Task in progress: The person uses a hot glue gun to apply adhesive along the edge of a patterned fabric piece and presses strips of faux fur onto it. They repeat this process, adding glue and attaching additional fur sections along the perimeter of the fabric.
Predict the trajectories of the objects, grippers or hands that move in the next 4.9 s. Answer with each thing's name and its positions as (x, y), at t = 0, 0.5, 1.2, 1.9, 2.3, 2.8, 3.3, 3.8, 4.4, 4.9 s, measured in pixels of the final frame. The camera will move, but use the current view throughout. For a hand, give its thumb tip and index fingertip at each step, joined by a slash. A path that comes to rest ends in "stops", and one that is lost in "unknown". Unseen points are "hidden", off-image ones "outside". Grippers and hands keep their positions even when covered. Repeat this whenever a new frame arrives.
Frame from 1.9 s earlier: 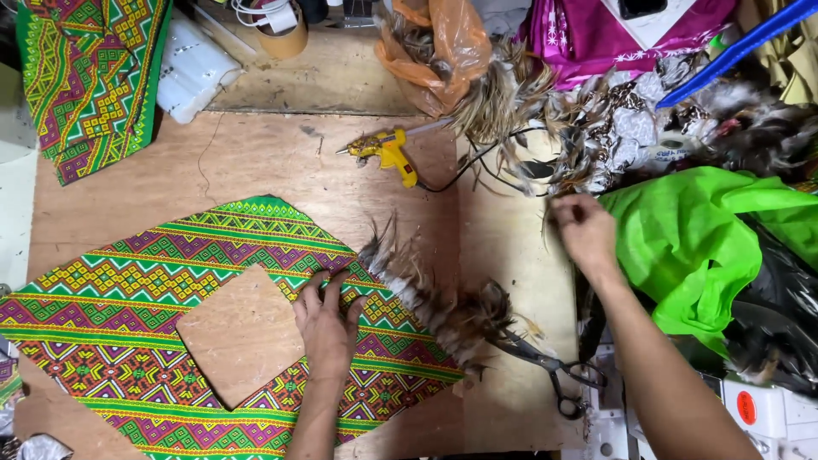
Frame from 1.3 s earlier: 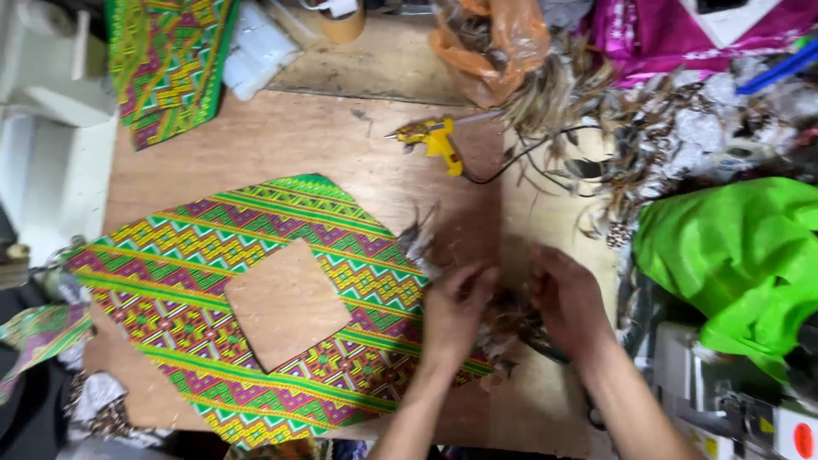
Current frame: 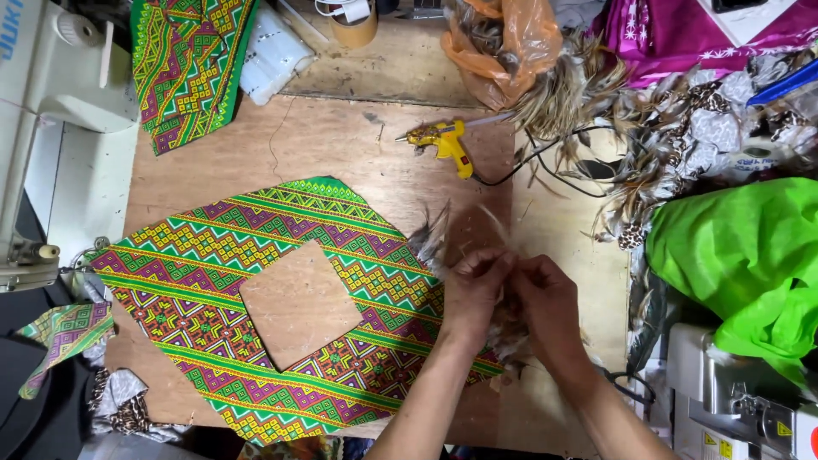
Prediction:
small tan feather: (498, 235) (492, 250) (467, 261) (475, 251) (466, 248) (430, 232) (406, 214) stops
left hand: (512, 253)/(512, 251) (490, 268)/(493, 261) (461, 270)/(463, 236) (464, 262)/(471, 264) (459, 259)/(462, 258) (437, 255)/(443, 254) (386, 236)/(390, 231) (398, 249)/(393, 242) (401, 241)/(394, 239) (405, 242)/(395, 240)
right hand: (510, 269)/(507, 275) (485, 263)/(484, 264) (474, 261)/(478, 271) (472, 253)/(472, 266) (462, 252)/(465, 263) (438, 242)/(443, 251) (404, 214)/(408, 211) (413, 224)/(422, 224) stops

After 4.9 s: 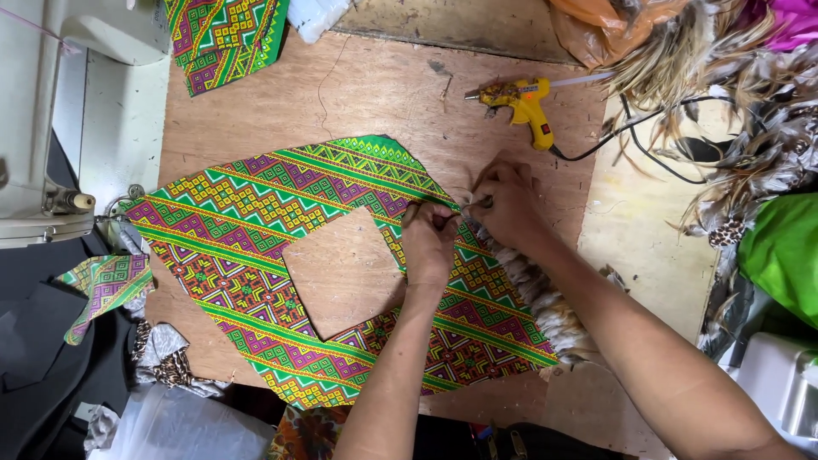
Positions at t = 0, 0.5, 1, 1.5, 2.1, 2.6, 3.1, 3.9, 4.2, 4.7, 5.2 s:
small tan feather: (469, 189) (468, 189) (469, 179) (474, 198) (467, 209) (468, 208) (469, 206) (479, 205) hidden hidden hidden
left hand: (461, 219)/(449, 216) (456, 213)/(449, 214) (458, 214)/(450, 214) (459, 214)/(450, 213) (458, 215)/(449, 213) (457, 213)/(450, 212) (457, 214)/(449, 211) (446, 213)/(446, 210) (416, 250)/(416, 245) (480, 342)/(472, 355) (544, 315)/(539, 310)
right hand: (469, 206)/(475, 201) (469, 202)/(473, 193) (467, 183)/(476, 181) (478, 197)/(484, 193) (471, 216)/(468, 205) (471, 212)/(477, 207) (469, 211)/(474, 205) (500, 180)/(487, 164) (589, 272)/(594, 273) (813, 134)/(813, 139) outside

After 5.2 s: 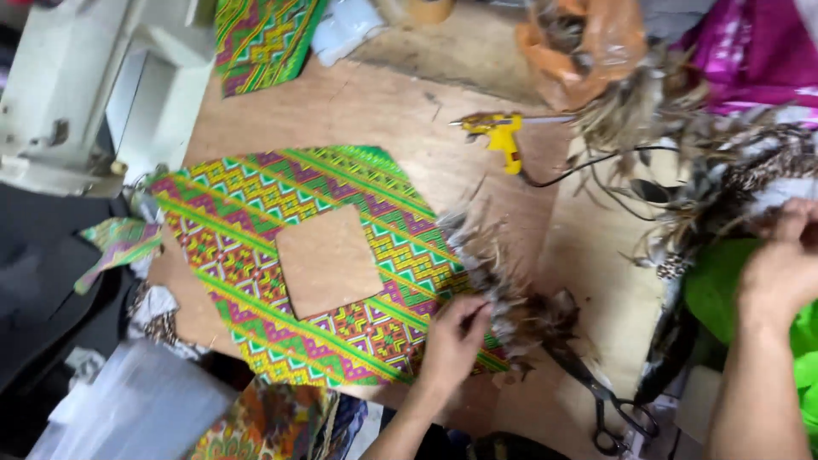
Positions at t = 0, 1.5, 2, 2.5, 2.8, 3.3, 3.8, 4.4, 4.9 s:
long thin brown feather: hidden hidden hidden (589, 255) (583, 263) (576, 259) (560, 222) (551, 251) (529, 237)
left hand: (490, 310)/(487, 306) (521, 288)/(524, 288) (488, 263)/(491, 263) (501, 241)/(507, 246) (534, 242)/(540, 242) (543, 274)/(542, 275) (532, 256)/(535, 259) (520, 251)/(524, 246) (504, 257)/(505, 255)
right hand: (803, 204)/(792, 206) (527, 281)/(520, 278) (591, 217)/(602, 211) (595, 272)/(592, 273) (611, 286)/(611, 286) (608, 286)/(612, 286) (640, 273)/(663, 268) (544, 243)/(543, 253) (501, 235)/(503, 247)

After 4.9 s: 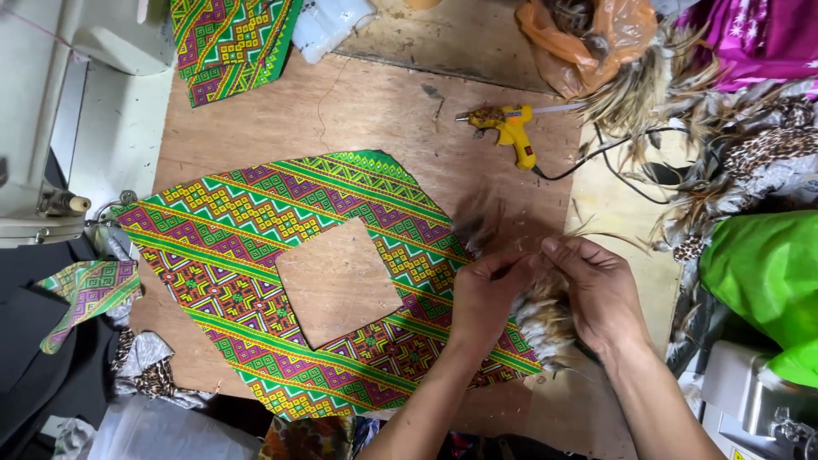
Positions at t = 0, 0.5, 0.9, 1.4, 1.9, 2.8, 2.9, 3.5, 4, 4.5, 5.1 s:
yellow hot glue gun: (509, 126) (509, 126) (509, 126) (509, 126) (509, 126) (549, 127) (557, 145) (476, 185) (466, 179) (469, 186) (472, 193)
long thin brown feather: (565, 238) (476, 202) (459, 192) (454, 202) (452, 205) (466, 203) (466, 203) hidden hidden hidden hidden
left hand: (537, 259)/(535, 256) (461, 223)/(464, 219) (424, 222)/(424, 216) (439, 221)/(431, 221) (442, 225)/(433, 224) (433, 225)/(434, 219) (436, 230)/(438, 221) (441, 242)/(436, 234) stops
right hand: (538, 239)/(541, 252) (464, 205)/(472, 210) (457, 191)/(461, 195) (458, 202)/(462, 204) (457, 204)/(461, 207) (538, 162)/(529, 135) (546, 165)/(532, 164) (482, 204)/(494, 187) (472, 191)/(484, 177) (475, 201)/(486, 188) (477, 205)/(492, 201)

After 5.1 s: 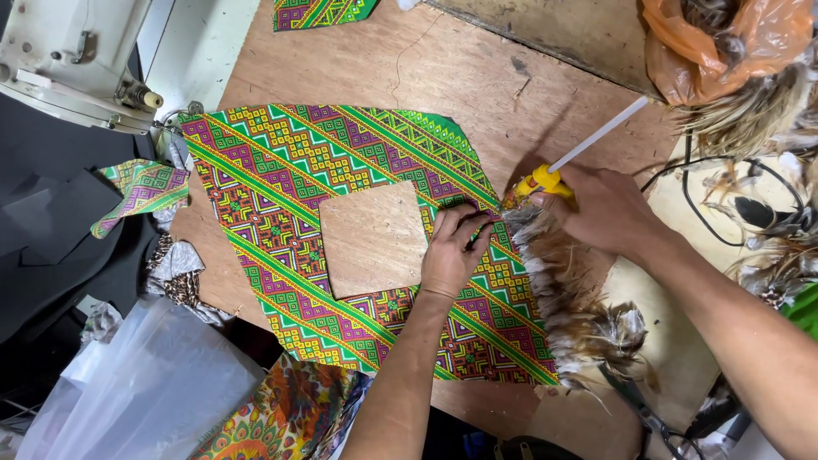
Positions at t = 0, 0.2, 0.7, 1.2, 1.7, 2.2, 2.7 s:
yellow hot glue gun: (539, 183) (538, 184) (540, 184) (551, 184) (543, 182) (572, 188) (593, 129)
right hand: (542, 196)/(558, 197) (540, 195)/(554, 197) (546, 199)/(558, 195) (556, 197)/(563, 190) (548, 201)/(557, 195) (558, 202)/(580, 197) (653, 160)/(653, 155)

